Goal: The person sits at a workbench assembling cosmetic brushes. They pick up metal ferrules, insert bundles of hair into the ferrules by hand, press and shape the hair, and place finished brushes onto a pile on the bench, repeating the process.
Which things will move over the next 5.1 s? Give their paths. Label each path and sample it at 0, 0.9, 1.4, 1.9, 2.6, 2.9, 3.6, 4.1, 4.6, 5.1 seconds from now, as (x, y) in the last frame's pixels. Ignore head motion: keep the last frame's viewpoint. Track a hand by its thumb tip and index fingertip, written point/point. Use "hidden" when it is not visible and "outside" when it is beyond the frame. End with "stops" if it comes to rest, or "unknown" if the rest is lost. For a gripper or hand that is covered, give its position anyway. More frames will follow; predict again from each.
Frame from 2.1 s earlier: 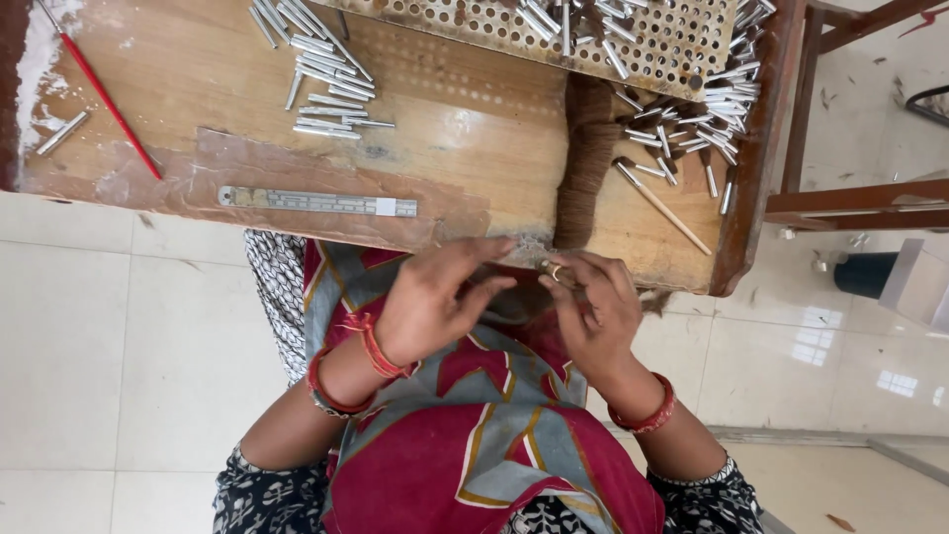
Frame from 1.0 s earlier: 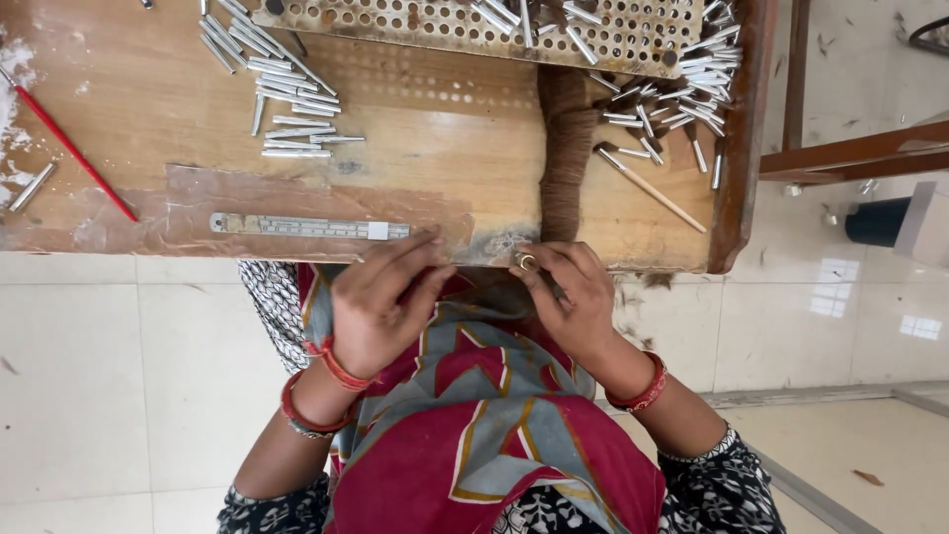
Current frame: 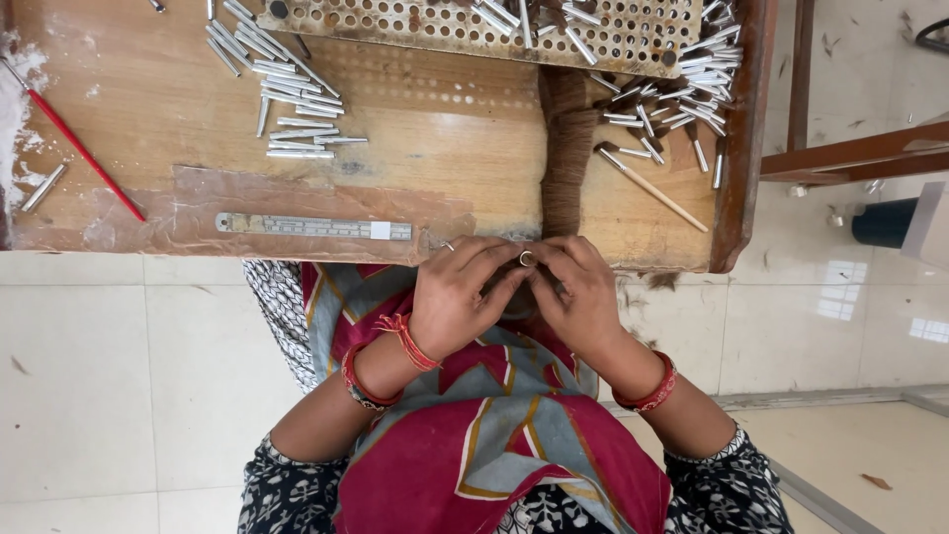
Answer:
small tuft of brown hair: (526, 258) (529, 253) (525, 288) (523, 286) (513, 310) (521, 307) hidden hidden hidden hidden
left hand: (521, 271)/(516, 247) (519, 275)/(510, 244) (509, 291)/(525, 297) (498, 286)/(500, 293) (512, 312)/(513, 317) (443, 261)/(442, 254) (280, 167)/(280, 160) (271, 156)/(257, 156) (296, 172)/(293, 154) (253, 186)/(255, 167)
right hand: (535, 269)/(531, 244) (535, 254)/(533, 246) (540, 294)/(537, 285) (568, 289)/(562, 283) (529, 322)/(516, 307) (537, 308)/(529, 298) (527, 312)/(518, 298) (520, 324)/(512, 312) stops

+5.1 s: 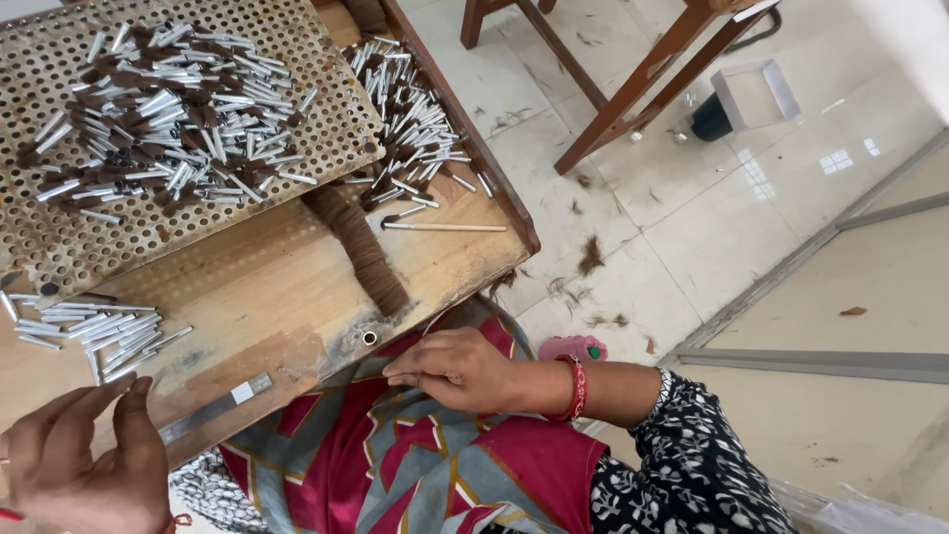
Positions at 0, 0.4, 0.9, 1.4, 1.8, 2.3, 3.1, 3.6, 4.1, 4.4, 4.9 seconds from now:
bunch of empty silver ferrules: (98, 329) (98, 329) (98, 329) (98, 329) (98, 329) (98, 329) (71, 320) (58, 342) (141, 329) (161, 327) (129, 336)
left hand: (128, 411)/(120, 395) (113, 424)/(109, 411) (127, 431)/(114, 425) (85, 345)/(53, 334) outside outside (43, 248)/(4, 237) (113, 335)/(69, 293) (196, 352)/(162, 294) (213, 351)/(186, 292) (229, 314)/(215, 309)
right hand: (409, 377)/(391, 374) (404, 383)/(388, 376) (412, 381)/(394, 375) (424, 338)/(411, 330) (410, 334)/(400, 324) (393, 339)/(385, 330) (402, 336)/(391, 324) (415, 337)/(413, 346) (420, 342)/(395, 333) (428, 340)/(401, 332) (419, 346)/(400, 338)

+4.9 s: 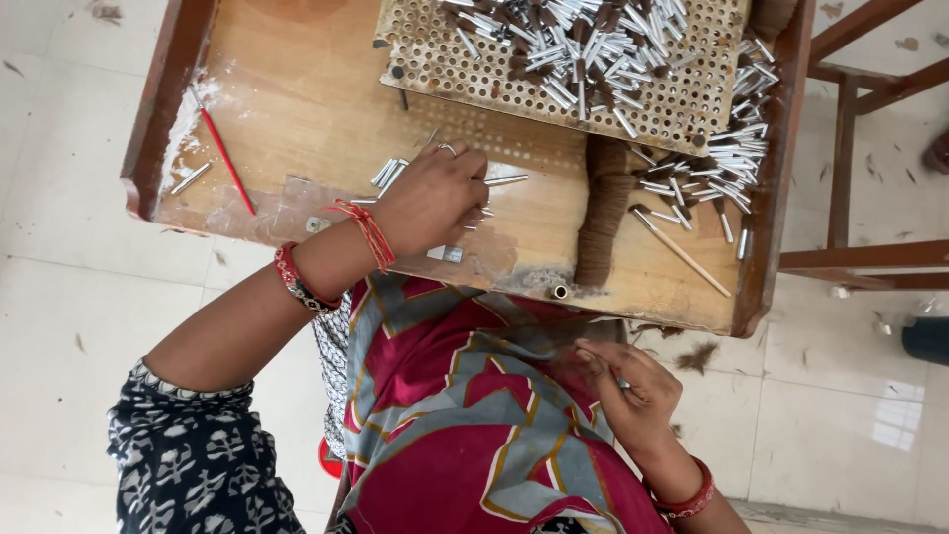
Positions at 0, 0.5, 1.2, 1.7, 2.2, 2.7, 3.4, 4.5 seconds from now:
single silver ferrule: hidden (543, 293) (568, 335) (568, 340) (558, 328) (549, 328) (552, 330) (552, 313)
left hand: (473, 221)/(468, 210) (538, 301)/(555, 287) (554, 322)/(556, 319) (554, 325)/(558, 323) (543, 321)/(544, 314) (541, 327)/(538, 315) (537, 328)/(538, 318) (547, 318)/(549, 302)
right hand: (594, 356)/(588, 340) (588, 341)/(589, 329) (585, 342)/(588, 331) (580, 341)/(583, 333) (570, 341)/(571, 320) (567, 360)/(582, 315) (565, 360)/(584, 323) (607, 311)/(617, 293)

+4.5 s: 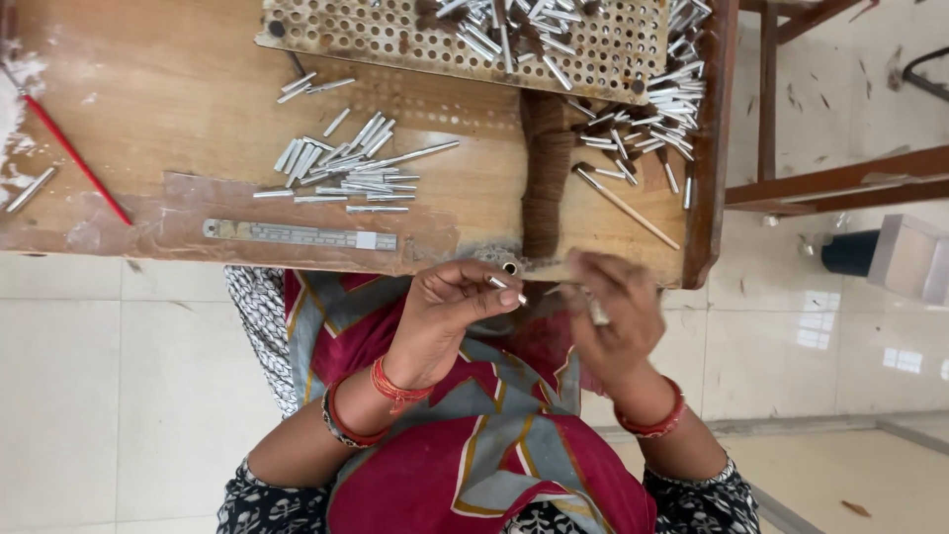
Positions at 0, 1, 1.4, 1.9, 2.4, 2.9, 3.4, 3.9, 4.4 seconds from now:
metal-tipped wooden stick: (627, 208) (565, 308) (596, 278) (619, 225) stops
single silver ferrule: (507, 291) (495, 262) (490, 252) (522, 290) (524, 306) (519, 300) (512, 298) (507, 302) (507, 307)
small tuft of brown hair: (528, 304) (476, 251) (487, 241) (530, 283) (530, 285) (529, 287) (512, 280) (512, 293) (493, 294)
left hand: (502, 297)/(504, 278) (489, 268)/(485, 255) (489, 266)/(489, 252) (515, 305)/(519, 289) (525, 320)/(522, 303) (514, 316)/(497, 287) (494, 311)/(486, 280) (502, 318)/(504, 301) (506, 323)/(504, 310)
right hand: (566, 281)/(575, 262) (557, 306)/(545, 281) (583, 284)/(578, 265) (531, 301)/(531, 280) (540, 300)/(540, 294) (524, 312)/(526, 296) (520, 313)/(520, 295) (529, 293)/(526, 276) (516, 299)/(518, 295)

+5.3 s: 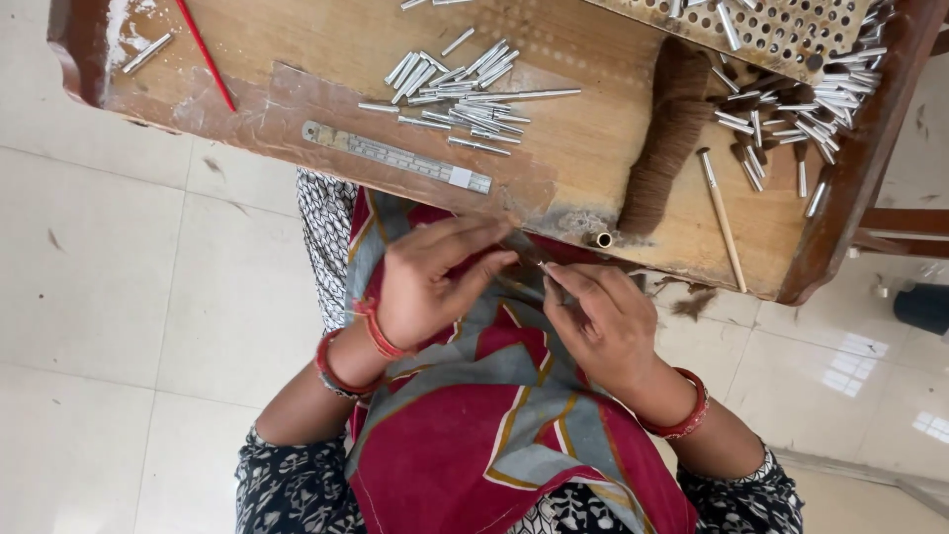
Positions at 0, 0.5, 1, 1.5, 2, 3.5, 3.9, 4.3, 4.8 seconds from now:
steel ruler: (397, 157) (426, 177) (429, 177) (429, 179) (439, 172) stops
single silver ferrule: (544, 267) (536, 257) (520, 246) (515, 253) (547, 273) hidden hidden hidden hidden
small tuft of brown hair: (532, 260) (525, 250) (511, 238) (508, 246) (552, 264) hidden hidden hidden hidden
left hand: (508, 261)/(503, 228) (477, 258)/(481, 204) (473, 257)/(485, 207) (499, 275)/(499, 228) (539, 286)/(545, 270) (637, 214)/(650, 194) (630, 225)/(648, 193) (623, 227)/(637, 204) (624, 226)/(632, 202)
right hand: (550, 284)/(555, 264) (546, 274)/(542, 254) (528, 267)/(523, 245) (527, 270)/(524, 252) (577, 281)/(582, 261) (664, 268)/(638, 237) (653, 270)/(643, 241) (637, 258)/(637, 246) (642, 268)/(635, 254)

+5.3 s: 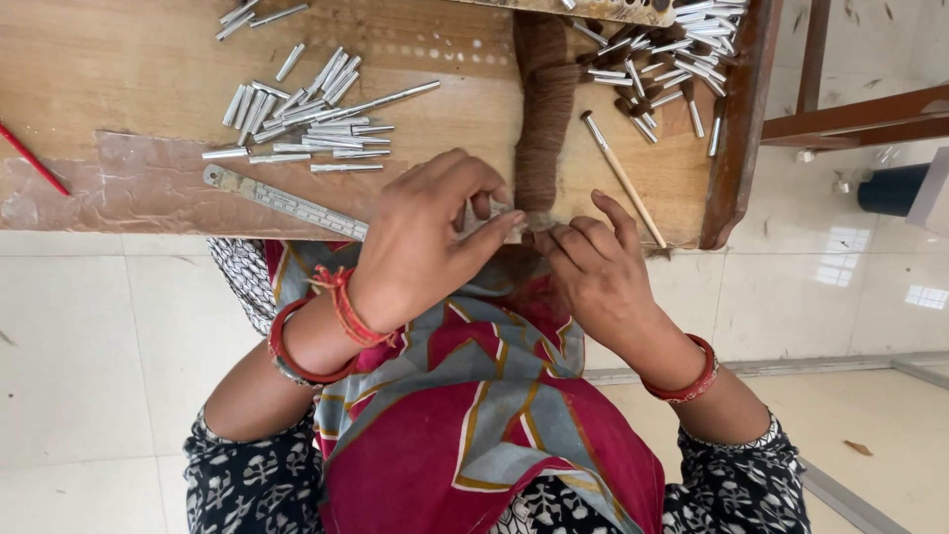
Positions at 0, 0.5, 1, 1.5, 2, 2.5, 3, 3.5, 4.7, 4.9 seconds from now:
small brass cup mold: (499, 240) (499, 240) (499, 240) (499, 240) (511, 248) (519, 258) (519, 260) (501, 235) hidden hidden
small tuft of brown hair: (528, 237) (526, 281) (520, 298) (525, 257) (516, 243) (521, 256) (521, 259) (503, 234) hidden hidden
left hand: (513, 227)/(496, 207) (513, 301)/(513, 270) (515, 298)/(517, 300) (503, 267)/(488, 232) (503, 255)/(511, 228) (510, 269)/(507, 208) (500, 273)/(493, 199) (496, 259)/(478, 228) (504, 254)/(502, 230) (509, 257)/(505, 230)
right hand: (555, 261)/(540, 234) (539, 290)/(535, 277) (521, 311)/(524, 286) (550, 264)/(549, 254) (530, 257)/(527, 237) (522, 283)/(523, 246) (518, 272)/(517, 241) (515, 246)/(505, 218) (532, 239)/(535, 222) (532, 218)/(536, 213)

